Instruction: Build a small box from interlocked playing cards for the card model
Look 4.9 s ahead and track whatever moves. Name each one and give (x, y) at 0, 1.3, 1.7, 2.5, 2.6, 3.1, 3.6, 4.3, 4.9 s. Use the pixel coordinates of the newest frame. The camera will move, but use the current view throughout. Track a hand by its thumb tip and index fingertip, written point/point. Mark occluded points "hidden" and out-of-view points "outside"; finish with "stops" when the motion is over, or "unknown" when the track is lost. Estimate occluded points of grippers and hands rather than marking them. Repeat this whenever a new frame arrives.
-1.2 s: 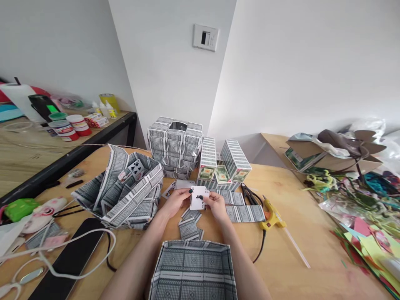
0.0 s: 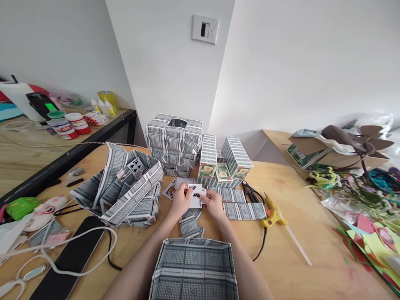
left hand: (191, 189)/(188, 194) (198, 195)/(192, 205) (197, 195)/(193, 205) (198, 197)/(194, 206) (197, 195)/(194, 202) (191, 193)/(190, 198) (194, 195)/(189, 203) (196, 198)/(192, 206) (197, 198)/(195, 206)
right hand: (199, 195)/(201, 198) (205, 191)/(206, 194) (205, 191)/(206, 194) (206, 193)/(207, 195) (206, 192)/(207, 196) (205, 193)/(200, 193) (206, 194)/(202, 195) (208, 193)/(206, 194) (209, 193)/(207, 190)

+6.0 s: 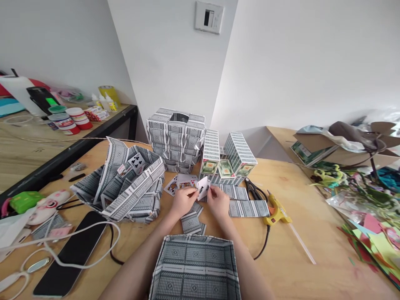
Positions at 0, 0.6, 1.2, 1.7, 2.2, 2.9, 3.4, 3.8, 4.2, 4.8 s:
left hand: (198, 192)/(195, 201) (198, 192)/(195, 201) (198, 191)/(195, 199) (199, 193)/(195, 202) (197, 189)/(201, 184) (195, 189)/(199, 182) (196, 189)/(199, 180) (195, 189)/(199, 179) (196, 189)/(199, 181) (196, 189)/(199, 187)
right hand: (209, 190)/(207, 189) (209, 191)/(208, 193) (210, 188)/(207, 192) (209, 189)/(211, 200) (207, 189)/(205, 188) (207, 189)/(204, 186) (208, 190)/(206, 180) (208, 189)/(206, 179) (208, 189)/(203, 185) (208, 191)/(205, 188)

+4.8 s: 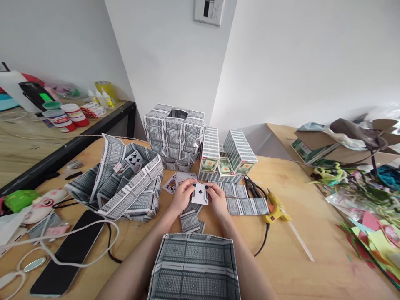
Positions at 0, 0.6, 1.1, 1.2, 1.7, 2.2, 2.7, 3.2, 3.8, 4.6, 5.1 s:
left hand: (195, 187)/(198, 185) (193, 189)/(197, 191) (194, 188)/(195, 187) (194, 189)/(195, 188) (196, 189)/(195, 193) (196, 187)/(195, 185) (195, 188)/(195, 188) (196, 190)/(192, 194) (194, 184)/(197, 186) (191, 186)/(198, 185) (192, 188)/(197, 189)
right hand: (207, 189)/(204, 186) (202, 189)/(201, 191) (200, 190)/(201, 191) (199, 192)/(201, 193) (199, 193)/(202, 195) (203, 189)/(205, 191) (204, 189)/(203, 185) (203, 193)/(208, 194) (198, 196)/(200, 198) (203, 189)/(202, 186) (201, 191)/(203, 190)

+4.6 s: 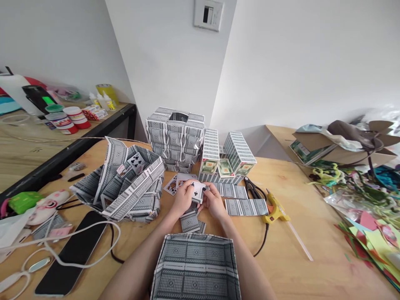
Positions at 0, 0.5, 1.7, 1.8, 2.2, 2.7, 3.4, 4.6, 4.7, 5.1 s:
left hand: (191, 187)/(198, 186) (192, 189)/(197, 190) (197, 189)/(195, 192) (197, 189)/(196, 193) (196, 189)/(193, 198) (198, 191)/(196, 200) (196, 189)/(193, 198) (194, 187)/(195, 191) stops
right hand: (204, 190)/(202, 187) (201, 192)/(203, 192) (201, 192)/(198, 199) (201, 192)/(199, 199) (199, 192)/(202, 202) (202, 194)/(206, 203) (203, 197)/(194, 195) (199, 192)/(198, 194) (199, 192)/(197, 195) (201, 196)/(195, 197)

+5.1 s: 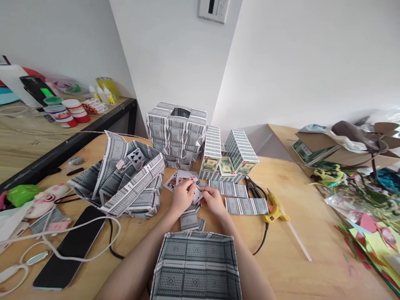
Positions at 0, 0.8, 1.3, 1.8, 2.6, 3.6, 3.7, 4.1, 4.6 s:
three of clubs playing card: (198, 194) (201, 190) (202, 191) (202, 191) (200, 188) (199, 193) (199, 194) (198, 196) (200, 202)
left hand: (195, 185)/(195, 190) (196, 187)/(199, 181) (198, 188)/(200, 186) (195, 190)/(200, 185) (194, 188)/(197, 183) (195, 192)/(200, 187) (195, 192)/(200, 187) (195, 192)/(196, 194) (196, 197)/(200, 197)
right hand: (202, 194)/(195, 194) (206, 185)/(205, 189) (207, 187)/(204, 189) (207, 187)/(204, 189) (203, 187)/(204, 185) (204, 189)/(205, 189) (204, 189)/(205, 189) (203, 191)/(202, 189) (205, 195)/(205, 195)

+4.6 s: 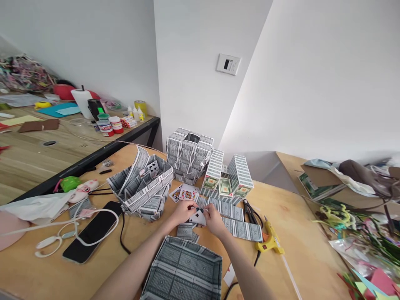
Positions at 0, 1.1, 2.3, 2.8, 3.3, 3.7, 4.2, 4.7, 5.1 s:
three of clubs playing card: (199, 216) (194, 216) (191, 205) (195, 209) (205, 203) (203, 207) (201, 207) (199, 208) (197, 212)
left hand: (196, 211)/(199, 211) (189, 214)/(195, 215) (187, 203)/(191, 200) (190, 203)/(193, 202) (198, 202)/(206, 193) (197, 205)/(207, 201) (198, 204)/(205, 199) (195, 203)/(198, 203) (194, 207)/(198, 205)
right hand: (203, 211)/(204, 211) (202, 214)/(198, 220) (197, 206)/(192, 205) (199, 204)/(193, 206) (209, 202)/(209, 205) (204, 210)/(202, 206) (206, 201)/(204, 201) (204, 205)/(202, 205) (203, 206)/(202, 209)

